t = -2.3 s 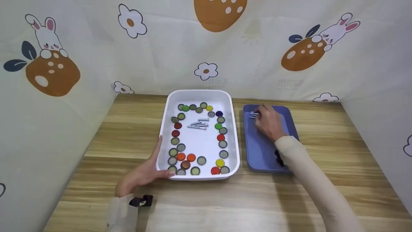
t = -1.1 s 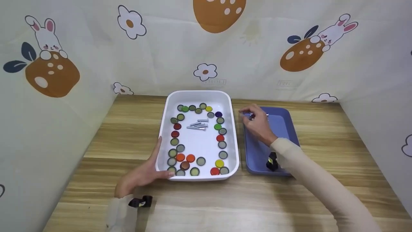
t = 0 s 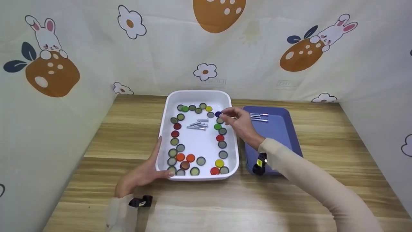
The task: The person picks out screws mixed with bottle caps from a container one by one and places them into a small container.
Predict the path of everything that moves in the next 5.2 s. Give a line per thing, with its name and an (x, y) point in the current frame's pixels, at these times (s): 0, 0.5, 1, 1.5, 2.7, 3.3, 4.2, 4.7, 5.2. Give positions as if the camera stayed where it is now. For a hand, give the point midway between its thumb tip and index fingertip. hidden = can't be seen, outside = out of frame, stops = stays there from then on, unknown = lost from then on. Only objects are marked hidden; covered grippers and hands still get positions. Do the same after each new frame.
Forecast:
right hand: (218, 116) (211, 118) (206, 114) (201, 111) (194, 117) (197, 122) (201, 130) (201, 131) (204, 129)

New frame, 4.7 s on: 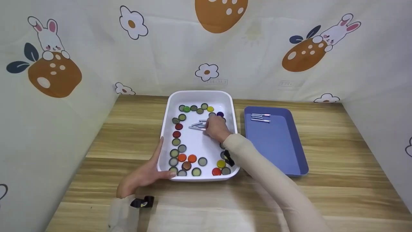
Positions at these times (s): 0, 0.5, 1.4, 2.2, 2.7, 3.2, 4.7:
long silver screw: (198, 129) (198, 129) (201, 127) (214, 111) (227, 104) (237, 105) (252, 115)
right hand: (203, 132) (205, 129) (210, 124) (221, 113) (234, 106) (244, 107) (257, 117)

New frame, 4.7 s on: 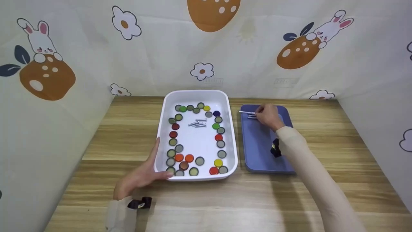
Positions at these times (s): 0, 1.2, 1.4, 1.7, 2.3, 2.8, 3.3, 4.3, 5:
long silver screw: (248, 113) (257, 121) stops
right hand: (254, 115) (263, 122) (264, 123) (265, 124) (262, 121) (247, 117) (235, 116) (215, 116) (206, 119)

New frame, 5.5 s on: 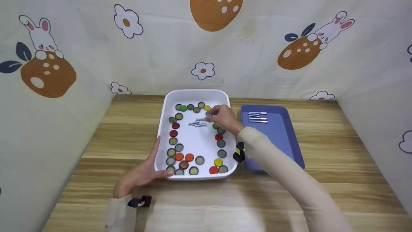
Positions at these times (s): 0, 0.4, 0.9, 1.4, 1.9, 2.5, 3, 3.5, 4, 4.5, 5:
short silver screw: (200, 126) (200, 126) (200, 126) (200, 126) (200, 126) (201, 126) (201, 126) (201, 125) (202, 126) (204, 120) (210, 116)
right hand: (203, 119) (201, 118) (198, 120) (199, 120) (202, 125) (203, 127) (204, 127) (205, 124) (206, 125) (207, 120) (211, 116)

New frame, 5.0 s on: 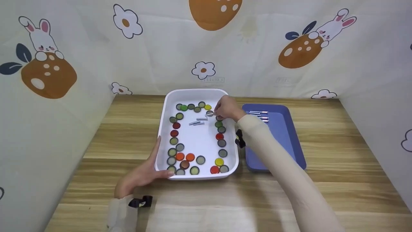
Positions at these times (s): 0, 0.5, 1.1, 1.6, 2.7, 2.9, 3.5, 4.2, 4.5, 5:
short silver screw: (210, 115) (218, 109) (228, 107) (238, 111) (254, 119) (255, 121) stops
right hand: (212, 116) (219, 111) (229, 109) (240, 112) (255, 121) (256, 123) (257, 125) (257, 126) (256, 125) (255, 118)

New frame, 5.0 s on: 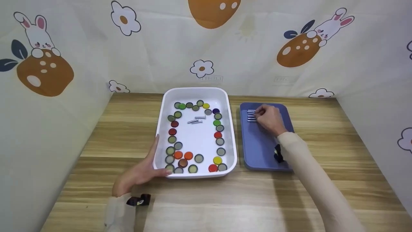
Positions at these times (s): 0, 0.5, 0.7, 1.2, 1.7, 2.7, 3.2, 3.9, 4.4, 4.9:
right hand: (253, 116) (245, 106) (240, 104) (232, 103) (218, 104) (205, 106) (202, 108) (199, 111) (200, 115) (201, 119)

